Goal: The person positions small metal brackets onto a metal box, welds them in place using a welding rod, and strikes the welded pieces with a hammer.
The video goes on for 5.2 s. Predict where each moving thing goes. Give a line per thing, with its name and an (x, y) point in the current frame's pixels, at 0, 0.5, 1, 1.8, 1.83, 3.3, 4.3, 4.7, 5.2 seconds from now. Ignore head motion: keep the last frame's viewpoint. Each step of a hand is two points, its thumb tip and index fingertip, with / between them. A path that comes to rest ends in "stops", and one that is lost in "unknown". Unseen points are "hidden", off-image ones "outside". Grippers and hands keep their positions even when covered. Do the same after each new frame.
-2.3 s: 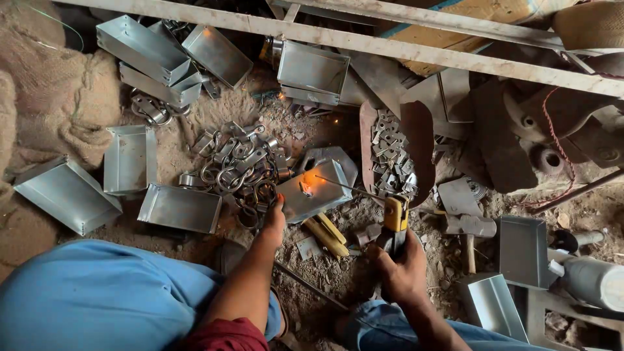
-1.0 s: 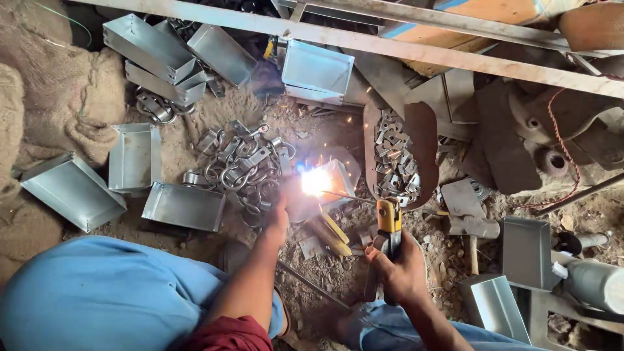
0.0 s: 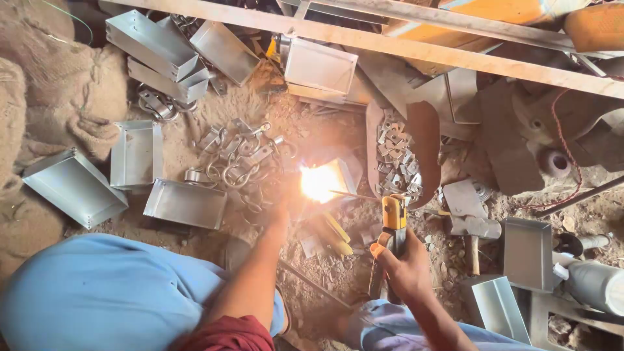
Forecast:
yellow and black electrode holder with welding rod: (393, 221) (393, 221) (416, 214) (447, 207) (448, 207) (415, 211) (396, 208) stops
sheet metal box with welded lug: (318, 187) (317, 187) (316, 190) (328, 183) (329, 182) (332, 166) (329, 160) stops
left hand: (287, 192)/(284, 196) (284, 192)/(285, 193) (283, 193)/(286, 193) (295, 174)/(295, 195) (295, 172)/(294, 193) (299, 138)/(299, 147) (381, 232)/(379, 248) (385, 238)/(375, 256) (382, 241)/(377, 248)
right hand: (376, 247)/(385, 237) (378, 246)/(385, 237) (395, 237)/(406, 229) (418, 227)/(430, 222) (419, 227)/(430, 222) (393, 233)/(406, 222) (373, 228)/(389, 217) (375, 229)/(393, 214) (373, 230)/(389, 210)

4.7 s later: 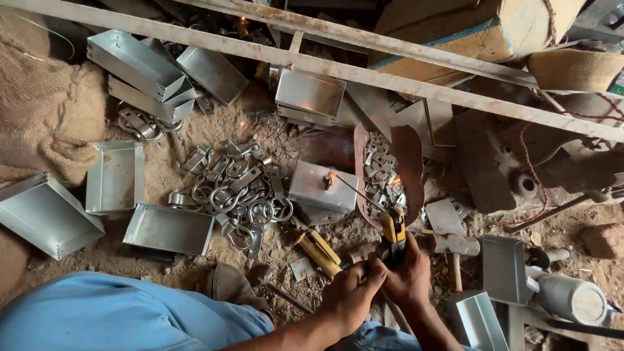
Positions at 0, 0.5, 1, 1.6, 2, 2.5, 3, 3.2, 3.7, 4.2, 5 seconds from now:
yellow and black electrode holder with welding rod: (393, 236) (392, 234) (393, 232) (414, 226) (424, 226) (426, 224) (483, 213) (550, 240) (544, 244) (538, 244) (464, 239)
small metal bracket with hole: hidden hidden hidden hidden hidden hidden hidden hidden hidden (402, 160) (304, 199)
long dark metal rod: (297, 304) (297, 304) (297, 304) (291, 296) (306, 285) (317, 280) stops
left hand: (385, 266)/(373, 282) (382, 268)/(375, 274) (384, 265)/(376, 264) (345, 314)/(337, 300) (321, 294)/(319, 289) (307, 225)/(302, 228) (360, 215)/(350, 220) (382, 212)/(382, 212) (380, 166)/(381, 160) (401, 162)/(397, 156) (309, 204)/(307, 195)
right hand: (373, 255)/(389, 239) (371, 256)/(385, 235) (371, 253)/(383, 234) (387, 244)/(402, 229) (396, 243)/(408, 229) (398, 241)/(414, 227) (450, 227)/(462, 224) (506, 259)/(520, 254) (503, 258)/(521, 257) (495, 258)/(512, 257) (433, 262)/(455, 245)

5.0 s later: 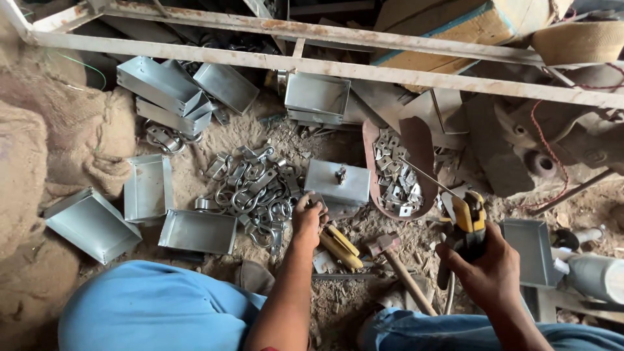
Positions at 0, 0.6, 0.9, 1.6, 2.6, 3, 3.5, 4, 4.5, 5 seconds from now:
yellow and black electrode holder with welding rod: (469, 223) (421, 205) (403, 174) (411, 174) (362, 198) (366, 193) stops
left hand: (320, 203)/(317, 194) (315, 203)/(315, 198) (311, 201)/(314, 201) (311, 197)/(314, 199) (312, 197)/(314, 202) (311, 195)/(311, 199) (307, 196)/(304, 198) (310, 200)/(306, 196) (306, 200)/(301, 200) (311, 198)/(312, 199)
right hand: (441, 247)/(462, 230) (389, 232)/(405, 214) (382, 193)/(389, 194) (398, 185)/(392, 192) (341, 225)/(365, 214) (348, 220)/(361, 210) (350, 219)/(366, 214) stops

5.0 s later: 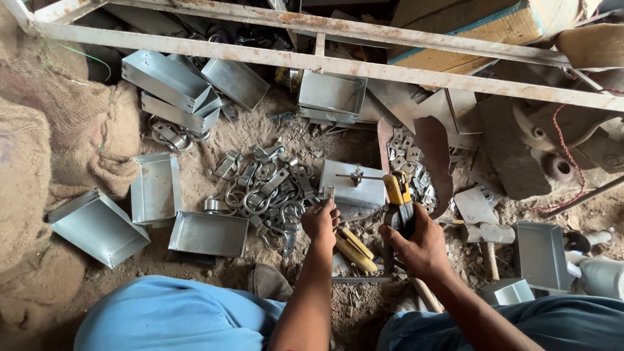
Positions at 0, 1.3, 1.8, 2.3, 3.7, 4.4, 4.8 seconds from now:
yellow and black electrode holder with welding rod: (400, 200) (392, 203) (393, 203) (389, 203) (384, 202) (394, 197) (387, 201)

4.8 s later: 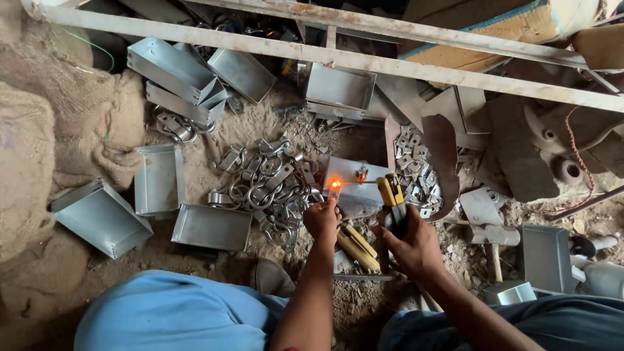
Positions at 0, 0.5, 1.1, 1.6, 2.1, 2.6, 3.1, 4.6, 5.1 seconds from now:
yellow and black electrode holder with welding rod: (393, 201) (392, 202) (398, 198) (394, 201) (396, 201) (392, 202) (388, 204) (396, 226) (397, 226)
left hand: (333, 197)/(336, 205) (333, 199)/(334, 206) (333, 199)/(334, 206) (331, 200)/(328, 201) (334, 194)/(336, 205) (334, 198)/(337, 205) (345, 217)/(350, 226) (398, 251)/(376, 262) (400, 251)/(372, 265)
right hand: (377, 228)/(390, 217) (379, 231)/(391, 217) (384, 226)/(392, 220) (378, 226)/(385, 216) (383, 228)/(393, 210) (376, 228)/(391, 217) (376, 230)/(392, 220) (376, 243)/(385, 240) (381, 243)/(390, 239)

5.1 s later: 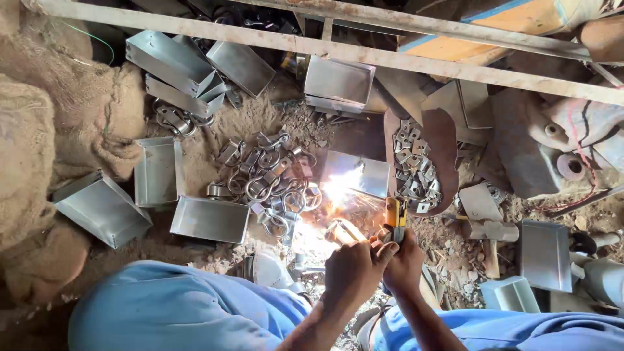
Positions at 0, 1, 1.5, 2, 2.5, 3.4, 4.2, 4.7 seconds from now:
yellow and black electrode holder with welding rod: (395, 222) (402, 212) (374, 205) (372, 206) (372, 205) (371, 207) (370, 208) (386, 208)
left hand: (397, 247)/(369, 261) (400, 240)/(378, 243) (367, 227)/(374, 234) (364, 226)/(377, 240) (366, 226)/(374, 239) (365, 227)/(374, 236) (363, 228)/(373, 236) (375, 227)/(376, 233)
right hand: (379, 238)/(388, 235) (385, 233)/(393, 225) (365, 231)/(390, 202) (362, 230)/(388, 206) (365, 229)/(384, 211) (367, 230)/(384, 227) (362, 233)/(383, 212) (370, 229)/(384, 218)

